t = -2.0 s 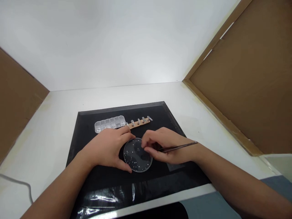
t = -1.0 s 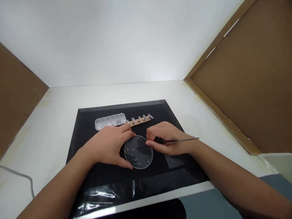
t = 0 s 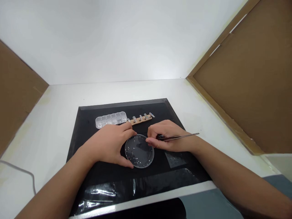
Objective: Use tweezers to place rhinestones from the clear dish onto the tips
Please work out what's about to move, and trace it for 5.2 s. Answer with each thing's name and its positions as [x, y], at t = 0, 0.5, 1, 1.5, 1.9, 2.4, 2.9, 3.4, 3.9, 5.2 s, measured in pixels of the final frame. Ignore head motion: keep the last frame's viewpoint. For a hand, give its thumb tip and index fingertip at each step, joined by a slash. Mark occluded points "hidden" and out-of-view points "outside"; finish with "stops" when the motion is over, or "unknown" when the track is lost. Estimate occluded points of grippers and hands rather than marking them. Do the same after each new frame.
metal tweezers: [172, 138] [181, 127] [178, 119] [176, 118] [174, 119] [173, 119] [175, 122] [180, 126] [182, 131] [176, 129]
right hand: [146, 141]/[156, 143] [155, 123]/[164, 130] [157, 110]/[163, 118] [155, 110]/[159, 117] [154, 111]/[158, 118] [154, 112]/[158, 119] [154, 117]/[157, 121] [159, 118]/[162, 123] [161, 124]/[160, 134] [158, 124]/[158, 133]

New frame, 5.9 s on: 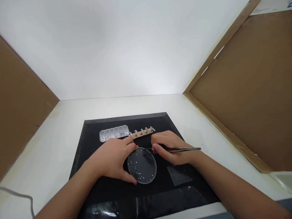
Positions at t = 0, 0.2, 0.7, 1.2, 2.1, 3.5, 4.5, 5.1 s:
metal tweezers: [173, 150] [172, 151] [172, 151] [174, 151] [174, 149] [176, 146] [175, 152] [173, 157]
right hand: [153, 145]/[158, 152] [152, 146]/[157, 152] [152, 146]/[154, 153] [153, 147]/[156, 154] [154, 144]/[155, 152] [156, 139]/[155, 148] [152, 149]/[154, 155] [146, 157]/[149, 156]

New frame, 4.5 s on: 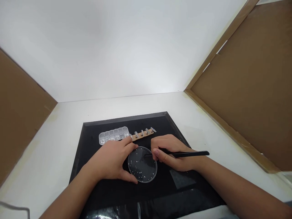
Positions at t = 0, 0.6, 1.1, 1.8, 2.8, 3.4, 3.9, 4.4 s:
metal tweezers: [177, 155] [174, 159] [168, 159] [168, 160] [168, 157] [166, 157] [170, 150] [173, 153]
right hand: [153, 151]/[155, 158] [147, 159]/[150, 158] [145, 168]/[150, 163] [145, 171]/[152, 166] [146, 169]/[150, 164] [145, 167]/[150, 164] [147, 156]/[154, 157] [149, 164]/[154, 161]

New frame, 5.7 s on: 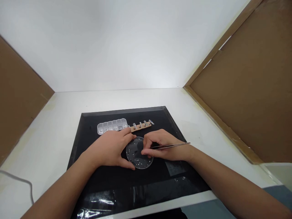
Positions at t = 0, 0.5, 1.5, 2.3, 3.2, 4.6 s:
metal tweezers: [164, 147] [170, 138] [172, 125] [172, 125] [171, 127] [182, 133]
right hand: [142, 154]/[148, 153] [147, 140]/[154, 143] [150, 122]/[156, 126] [149, 122]/[155, 127] [150, 124]/[154, 128] [159, 128]/[162, 132]

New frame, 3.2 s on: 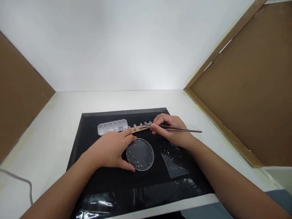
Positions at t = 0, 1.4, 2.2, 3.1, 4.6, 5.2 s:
metal tweezers: [172, 128] [183, 135] [171, 145] [168, 144] [167, 125] [165, 129]
right hand: [150, 125]/[155, 129] [160, 129]/[162, 133] [149, 141]/[154, 145] [147, 140]/[153, 144] [152, 114]/[154, 123] [147, 118]/[150, 126]

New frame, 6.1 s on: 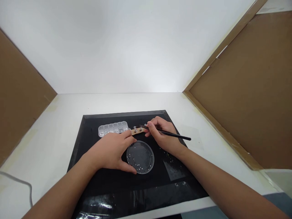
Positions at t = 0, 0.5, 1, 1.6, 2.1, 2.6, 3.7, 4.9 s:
metal tweezers: [164, 132] [171, 142] [170, 144] [171, 135] [169, 137] [171, 137] [172, 141] [174, 142]
left hand: [135, 173]/[135, 144] [135, 172]/[135, 143] [135, 173]/[135, 143] [140, 149]/[137, 143] [137, 149]/[135, 146] [133, 156]/[139, 154] [128, 146]/[130, 149] [125, 144]/[124, 149]
right hand: [146, 121]/[149, 129] [150, 137]/[155, 144] [151, 142]/[155, 148] [157, 125]/[157, 136] [154, 128]/[155, 139] [156, 129]/[158, 139] [153, 137]/[156, 145] [156, 135]/[155, 142]

